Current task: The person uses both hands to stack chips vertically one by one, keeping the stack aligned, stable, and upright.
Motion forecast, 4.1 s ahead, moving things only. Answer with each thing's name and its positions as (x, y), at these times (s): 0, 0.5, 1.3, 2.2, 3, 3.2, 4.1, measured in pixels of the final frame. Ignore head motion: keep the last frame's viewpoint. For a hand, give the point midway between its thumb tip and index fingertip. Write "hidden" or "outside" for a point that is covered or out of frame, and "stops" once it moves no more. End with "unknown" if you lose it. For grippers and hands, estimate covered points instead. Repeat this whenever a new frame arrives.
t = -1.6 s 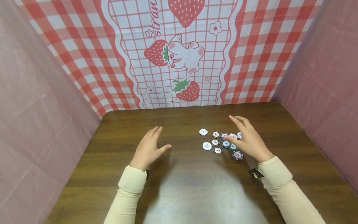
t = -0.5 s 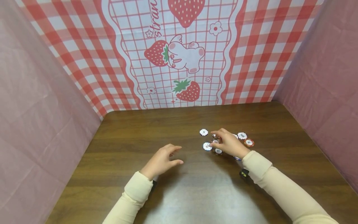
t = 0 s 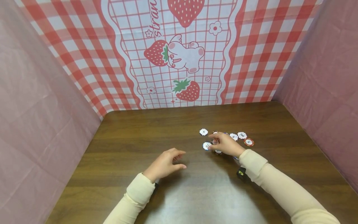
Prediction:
white poker chip marked 10: (207, 146) (207, 146) (207, 146) (206, 150) (202, 160) (201, 162) (196, 169)
left hand: (189, 159) (192, 166) (195, 171) (197, 170) stops
right hand: (211, 143) (211, 149) (211, 148) (210, 152) (207, 161) (205, 163) (201, 169)

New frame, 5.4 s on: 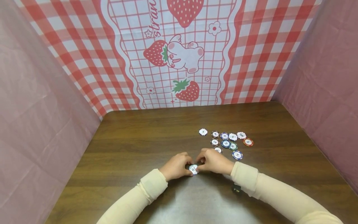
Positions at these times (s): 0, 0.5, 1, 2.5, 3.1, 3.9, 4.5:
right hand: (200, 166) (207, 153) (217, 147) (220, 150) (220, 151) (220, 150) (216, 147)

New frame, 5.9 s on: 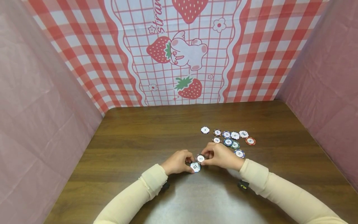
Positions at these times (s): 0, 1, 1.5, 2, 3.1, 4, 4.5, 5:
black-rimmed poker chip: (200, 159) (197, 165) stops
right hand: (205, 159) (201, 166) (201, 167) (200, 167) (202, 164) (224, 145) (241, 143) (246, 144)

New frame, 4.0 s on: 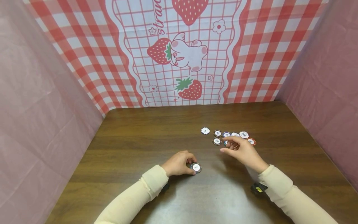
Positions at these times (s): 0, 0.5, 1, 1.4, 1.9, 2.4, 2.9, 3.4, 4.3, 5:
blue-rimmed poker chip: (239, 154) (239, 154) (239, 154) (239, 154) (239, 154) (239, 154) (239, 154) (239, 154) (238, 154) (234, 149)
right hand: (224, 145) (241, 143) (246, 144) (245, 147) (244, 151) (243, 153) (243, 154) (242, 155) (241, 155) (238, 149)

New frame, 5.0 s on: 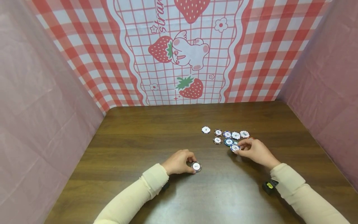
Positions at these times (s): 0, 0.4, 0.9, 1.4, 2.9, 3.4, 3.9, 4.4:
blue-rimmed poker chip: (235, 148) (228, 145) (218, 144) (208, 149) (198, 164) stops
right hand: (239, 149) (232, 146) (221, 145) (212, 149) (202, 164) (201, 166) stops

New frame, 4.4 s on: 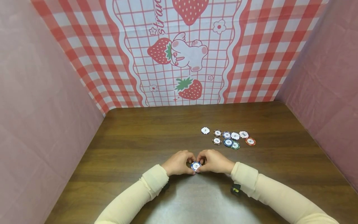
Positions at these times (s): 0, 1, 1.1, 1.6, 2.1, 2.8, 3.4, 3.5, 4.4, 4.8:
right hand: (200, 167) (202, 159) (203, 157) (213, 144) (230, 137) (252, 135) (259, 136) (260, 136) (259, 139) (257, 140)

